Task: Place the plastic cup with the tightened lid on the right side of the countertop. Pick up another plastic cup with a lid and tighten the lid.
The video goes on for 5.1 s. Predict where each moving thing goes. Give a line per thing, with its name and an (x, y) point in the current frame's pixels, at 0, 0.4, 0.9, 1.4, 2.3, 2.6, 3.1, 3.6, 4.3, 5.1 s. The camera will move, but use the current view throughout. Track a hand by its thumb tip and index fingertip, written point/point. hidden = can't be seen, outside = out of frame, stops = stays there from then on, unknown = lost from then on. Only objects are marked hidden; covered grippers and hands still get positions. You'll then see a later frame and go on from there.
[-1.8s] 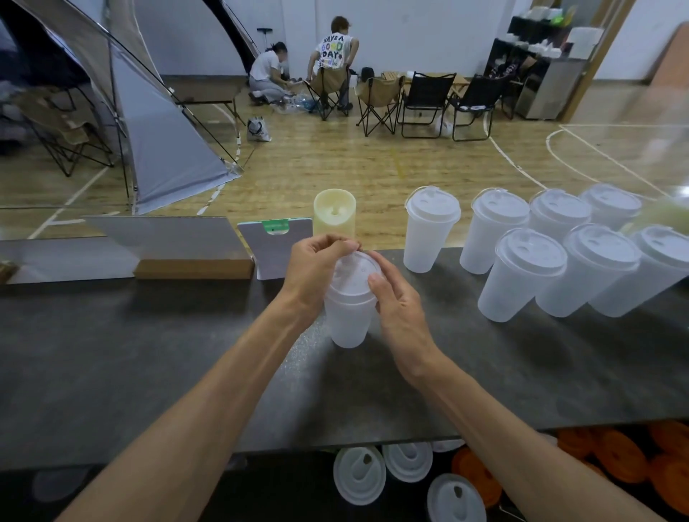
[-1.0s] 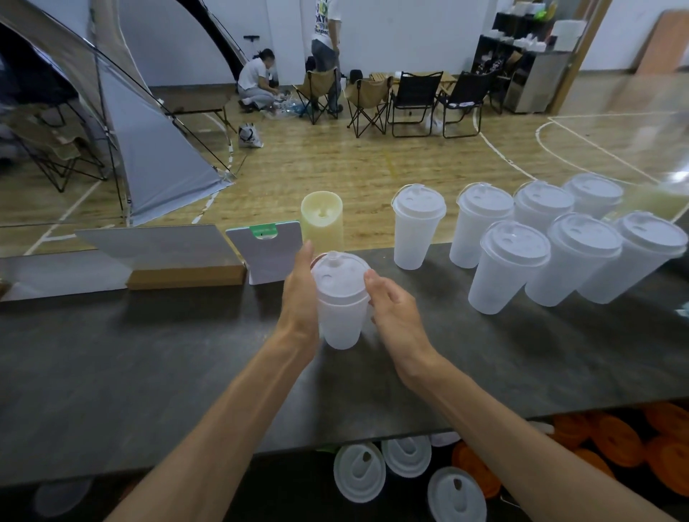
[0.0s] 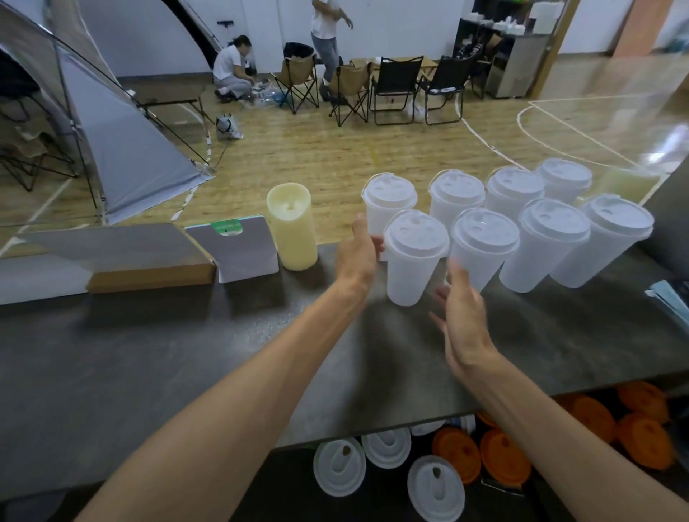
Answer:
translucent plastic cup with lid: hidden hidden outside outside (194, 299) (289, 305) (300, 307) stops
left hand: (359, 216)/(388, 244) (143, 287)/(164, 293) outside outside (187, 277)/(213, 267) (277, 281)/(291, 276) (292, 280)/(300, 277) (293, 277)/(303, 267) (292, 279)/(303, 267) (294, 285)/(302, 266)
right hand: (447, 253)/(434, 257) (248, 294)/(246, 293) outside outside (229, 284)/(229, 267) (313, 291)/(316, 273) (321, 252)/(311, 270) (328, 259)/(315, 266) (328, 281)/(318, 268) (326, 277)/(316, 263)

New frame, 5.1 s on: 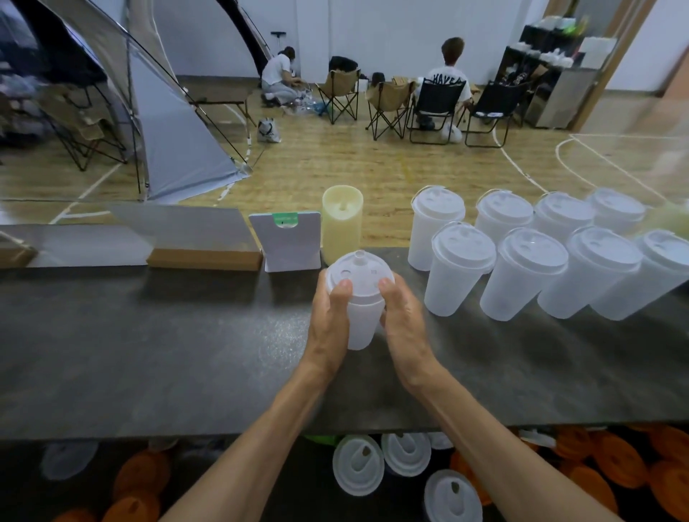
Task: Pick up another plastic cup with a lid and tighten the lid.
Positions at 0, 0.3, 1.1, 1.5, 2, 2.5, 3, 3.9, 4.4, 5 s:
translucent plastic cup with lid: (360, 298) (358, 298) (358, 298) (357, 297) (355, 297) (354, 295) (354, 296) (364, 299) (657, 329) outside
left hand: (350, 278)/(353, 263) (338, 261)/(364, 265) (357, 261)/(361, 263) (367, 259)/(373, 270) (362, 259)/(367, 266) (352, 233)/(356, 238) (364, 247)/(366, 246) (332, 285)/(358, 278) (631, 301)/(635, 306) outside/(681, 311)
right hand: (381, 274)/(368, 262) (380, 272)/(366, 260) (378, 273)/(363, 260) (378, 272)/(364, 261) (376, 272)/(362, 260) (376, 270)/(362, 259) (377, 270)/(365, 258) (392, 277)/(374, 275) outside/(661, 307) outside

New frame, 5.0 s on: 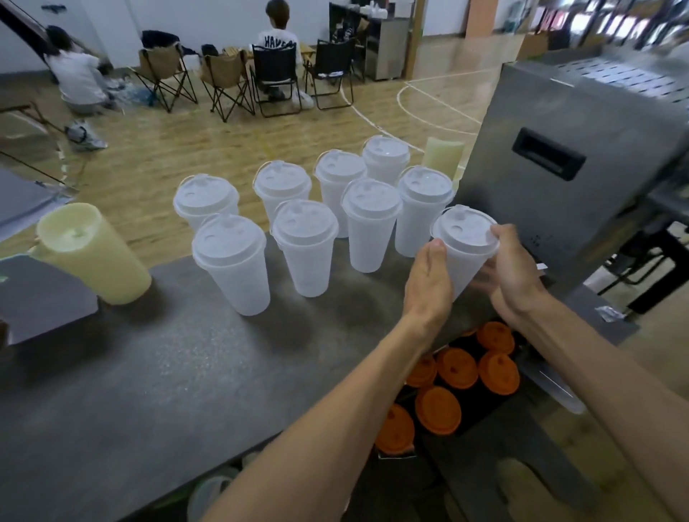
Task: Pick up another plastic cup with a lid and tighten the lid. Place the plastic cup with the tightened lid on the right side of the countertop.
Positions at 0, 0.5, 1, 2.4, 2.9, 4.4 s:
translucent plastic cup with lid: (461, 250) (439, 257) hidden hidden hidden hidden
left hand: (438, 238)/(443, 238) (329, 287)/(344, 292) outside outside outside outside
right hand: (491, 228)/(463, 231) (445, 234)/(449, 210) outside outside outside outside/(22, 294)

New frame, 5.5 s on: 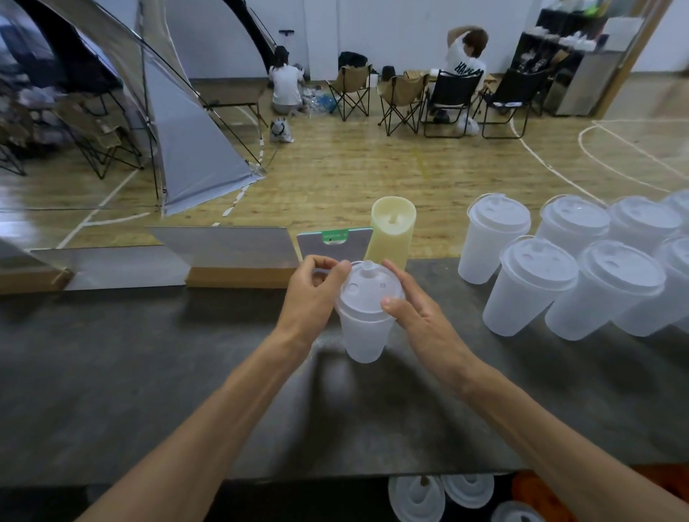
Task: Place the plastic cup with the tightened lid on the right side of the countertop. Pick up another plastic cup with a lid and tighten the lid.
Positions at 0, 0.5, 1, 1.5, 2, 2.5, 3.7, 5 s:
translucent plastic cup with lid: (367, 310) (365, 314) (365, 316) (362, 316) (367, 317) (363, 318) outside hidden
left hand: (346, 261)/(342, 269) (344, 265)/(354, 254) (338, 271)/(357, 267) (328, 281)/(341, 272) (364, 264)/(366, 270) (362, 270)/(357, 275) outside outside
right hand: (380, 298)/(378, 261) (382, 295)/(376, 259) (380, 292)/(374, 259) (381, 293)/(374, 258) (385, 293)/(376, 260) (381, 292)/(373, 262) outside outside/(1, 320)

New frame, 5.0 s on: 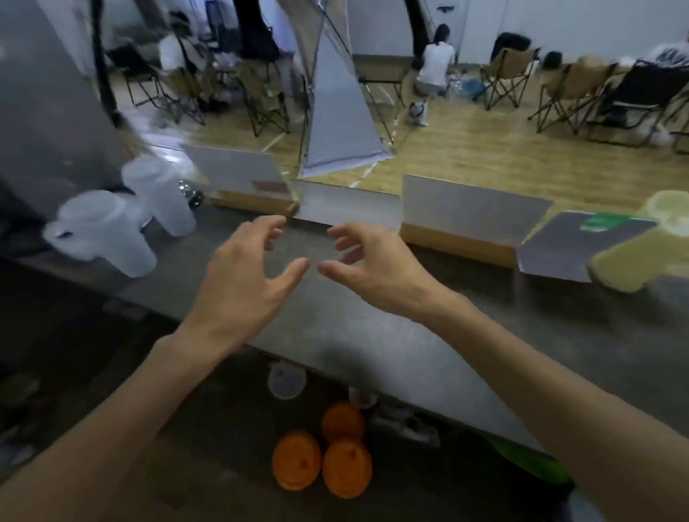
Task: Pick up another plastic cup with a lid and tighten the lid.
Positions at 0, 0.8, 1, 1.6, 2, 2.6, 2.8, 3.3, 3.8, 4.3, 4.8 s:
translucent plastic cup with lid: (111, 231) (95, 223) (139, 219) outside outside outside outside outside outside outside outside
left hand: (308, 264)/(286, 218) (125, 237)/(87, 197) (171, 241)/(135, 197) (640, 323)/(569, 251) outside outside outside outside outside outside outside
right hand: (317, 265)/(326, 226) (113, 240)/(118, 209) (156, 244)/(166, 201) (615, 291)/(607, 249) outside outside outside outside outside outside outside

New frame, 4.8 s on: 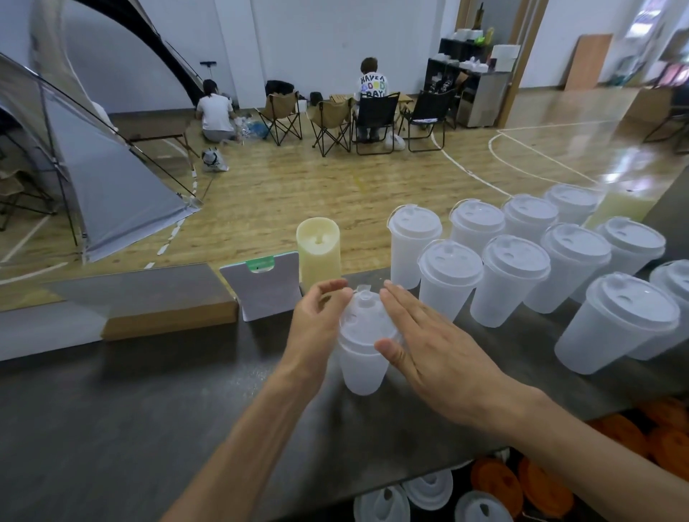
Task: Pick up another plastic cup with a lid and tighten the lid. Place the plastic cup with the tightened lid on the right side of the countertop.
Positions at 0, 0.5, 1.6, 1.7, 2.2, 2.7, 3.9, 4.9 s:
translucent plastic cup with lid: (365, 340) (364, 341) (364, 344) (365, 344) (416, 345) (560, 337) hidden hidden
left hand: (347, 291)/(349, 287) (369, 280)/(371, 294) (369, 295)/(364, 297) (367, 291)/(366, 302) (429, 370)/(407, 296) (578, 352)/(542, 287) outside outside
right hand: (371, 341)/(373, 282) (371, 341)/(374, 284) (373, 338)/(376, 284) (371, 339)/(374, 284) (413, 358)/(416, 283) (577, 350)/(566, 283) outside outside

